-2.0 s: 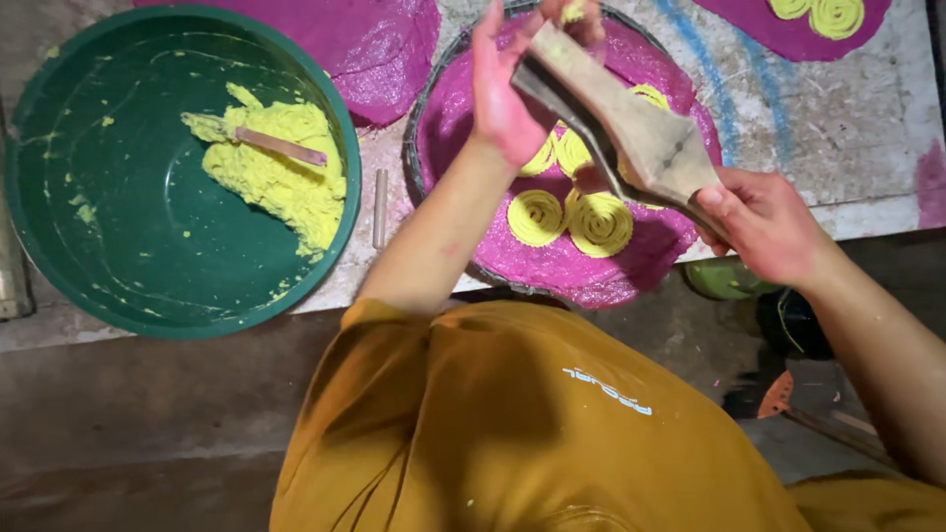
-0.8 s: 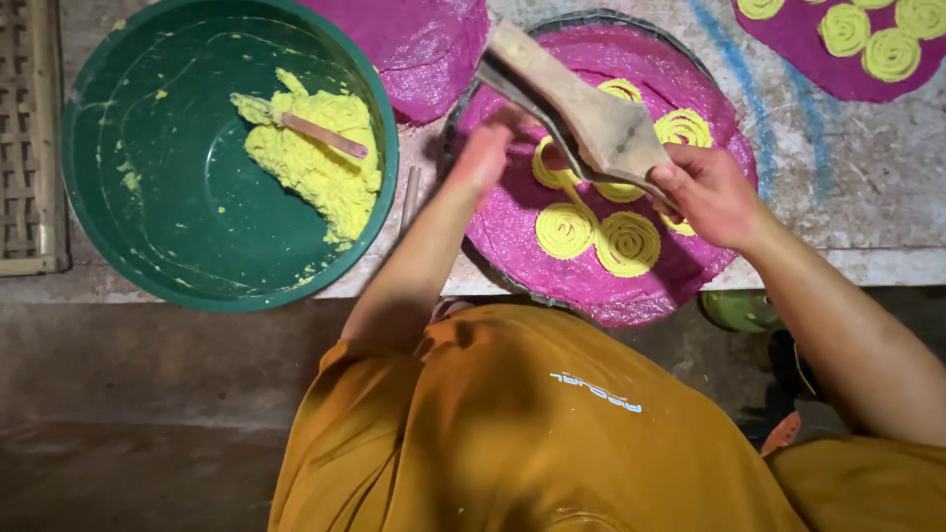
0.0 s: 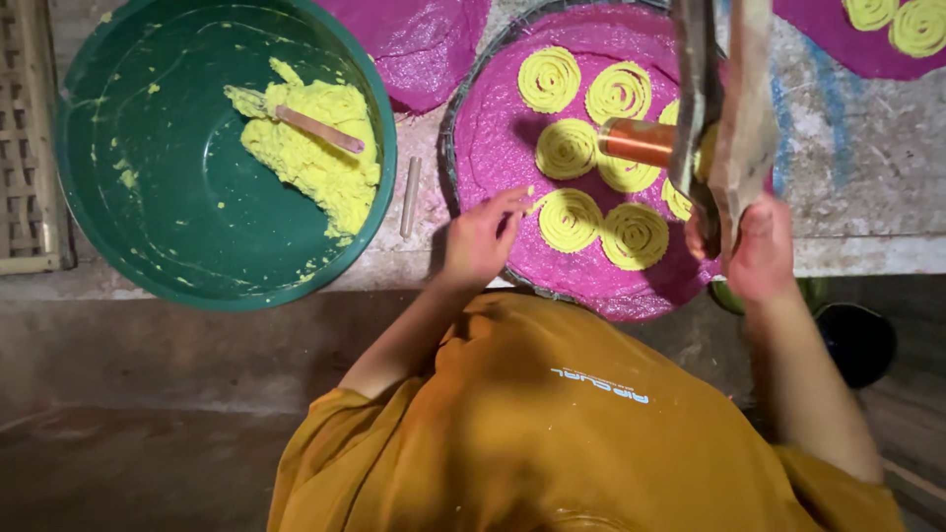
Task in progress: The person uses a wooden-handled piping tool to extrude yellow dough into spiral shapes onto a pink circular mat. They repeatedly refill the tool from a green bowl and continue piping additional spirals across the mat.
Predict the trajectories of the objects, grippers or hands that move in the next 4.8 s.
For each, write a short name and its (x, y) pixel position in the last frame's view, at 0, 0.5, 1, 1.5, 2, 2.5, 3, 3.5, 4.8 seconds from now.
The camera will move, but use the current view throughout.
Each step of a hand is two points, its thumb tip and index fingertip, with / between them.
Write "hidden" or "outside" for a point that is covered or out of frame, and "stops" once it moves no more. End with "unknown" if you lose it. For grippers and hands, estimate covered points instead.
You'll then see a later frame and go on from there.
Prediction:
wooden dough press with copper nozzle: (715, 148) (731, 187) (751, 193) (755, 183) (723, 169) (680, 156) (483, 404) (509, 511) (123, 259)
small wooden spatula: (306, 124) (306, 124) (306, 124) (306, 124) (306, 124) (306, 124) (306, 124) (306, 124) (233, 228)
left hand: (518, 215)/(525, 194) (533, 242)/(539, 222) (515, 262)/(518, 211) (317, 171)/(263, 129) (392, 200)/(388, 165) (472, 192)/(468, 176) (485, 246)/(492, 194) (451, 256)/(465, 194) (125, 278)/(26, 218)
right hand: (769, 215)/(699, 211) (769, 257)/(700, 238) (789, 257)/(717, 238) (791, 253)/(720, 231) (763, 240)/(691, 231) (699, 227)/(650, 231) (553, 436)/(565, 364) (600, 528)/(608, 459) (163, 281)/(154, 266)

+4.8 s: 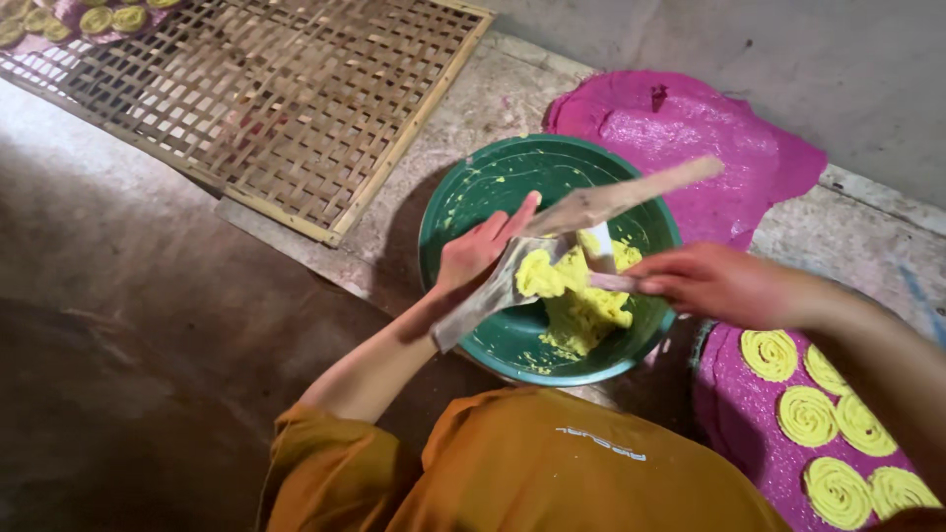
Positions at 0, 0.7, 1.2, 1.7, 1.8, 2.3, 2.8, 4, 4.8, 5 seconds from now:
wooden dough press with copper nozzle: (544, 254) (479, 202) (485, 196) (508, 266) (483, 253) (624, 261) (695, 348) (881, 392) (826, 354) (822, 363)
small wooden spatula: (603, 281) (532, 267) (543, 267) (583, 291) (536, 274) (566, 248) (593, 226) stops
left hand: (527, 266)/(519, 197) (495, 219)/(458, 163) (495, 208)/(445, 149) (513, 289)/(520, 238) (479, 270)/(482, 229) (554, 342)/(574, 327) (649, 356)/(663, 322) (779, 260)/(871, 238) (737, 238)/(757, 250) (724, 243)/(745, 256)
right hand: (640, 287)/(609, 273) (559, 304)/(545, 258) (576, 296)/(560, 265) (560, 299)/(551, 283) (588, 301)/(565, 274) (719, 250)/(632, 184) (767, 437)/(824, 408) outside/(840, 470) (878, 407)/(852, 436) (876, 417)/(839, 447)

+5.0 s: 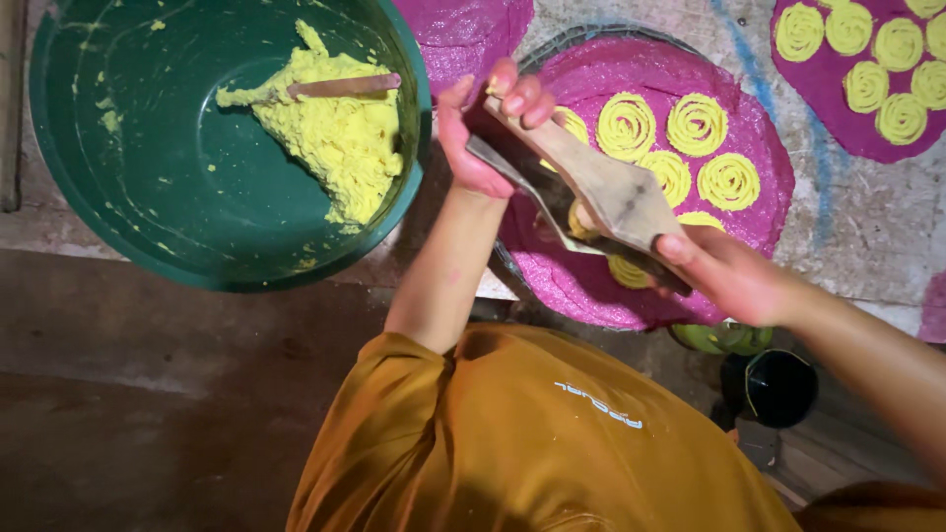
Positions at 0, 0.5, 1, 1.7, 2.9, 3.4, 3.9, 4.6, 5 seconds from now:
wooden dough press with copper nozzle: (609, 199) (595, 192) (607, 174) (633, 166) (661, 246) (696, 269) (659, 223) (696, 253) (705, 265)
left hand: (465, 84)/(493, 96) (444, 64)/(478, 78) (466, 43)/(501, 62) (499, 30)/(538, 49) (545, 103)/(585, 130) (562, 167)/(587, 155) (590, 233)/(598, 197) (585, 207)/(598, 190) (584, 212)/(598, 196)
right hand: (668, 238)/(651, 264) (653, 233)/(642, 252) (659, 214)/(654, 237) (681, 211)/(680, 245) (720, 291)/(690, 329) (776, 334)/(706, 332) (729, 282)/(677, 292) (753, 326)/(680, 305) (753, 341)/(685, 314)

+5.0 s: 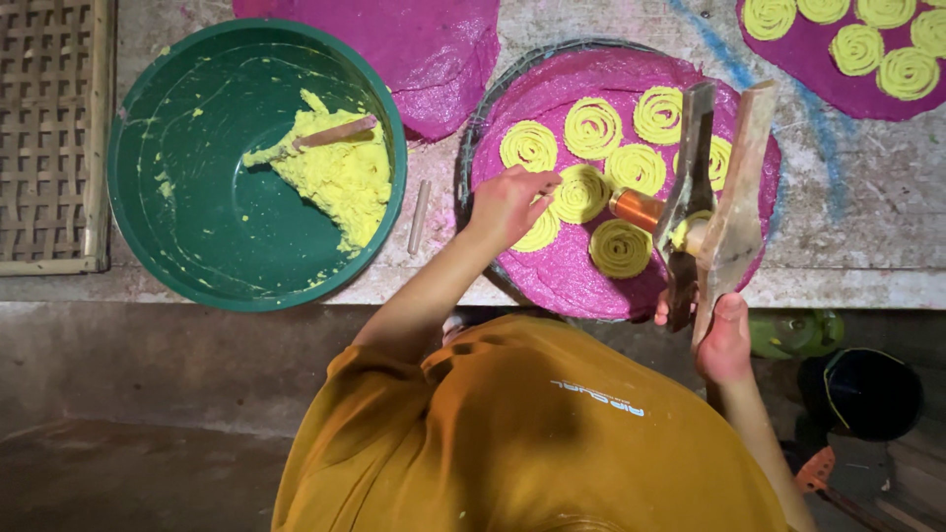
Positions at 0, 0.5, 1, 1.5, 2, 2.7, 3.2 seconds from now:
wooden dough press with copper nozzle: (709, 233) (777, 224) (870, 221) (805, 213) (780, 207) (779, 219) (779, 219)
round pink mat with yellow spirals: (627, 180) (627, 180) (627, 180) (627, 180) (627, 180) (554, 177) (765, 85)
left hand: (549, 198)/(559, 180) (461, 178)/(469, 160) (317, 209)/(289, 180) (409, 215)/(403, 191) (465, 185)/(455, 174) (438, 171)/(440, 146) (585, 15)/outside
right hand: (738, 301)/(677, 285) (800, 293)/(731, 269) (901, 276)/(848, 230) (796, 260)/(849, 263) (782, 247)/(837, 231) (677, 140)/(690, 137) outside

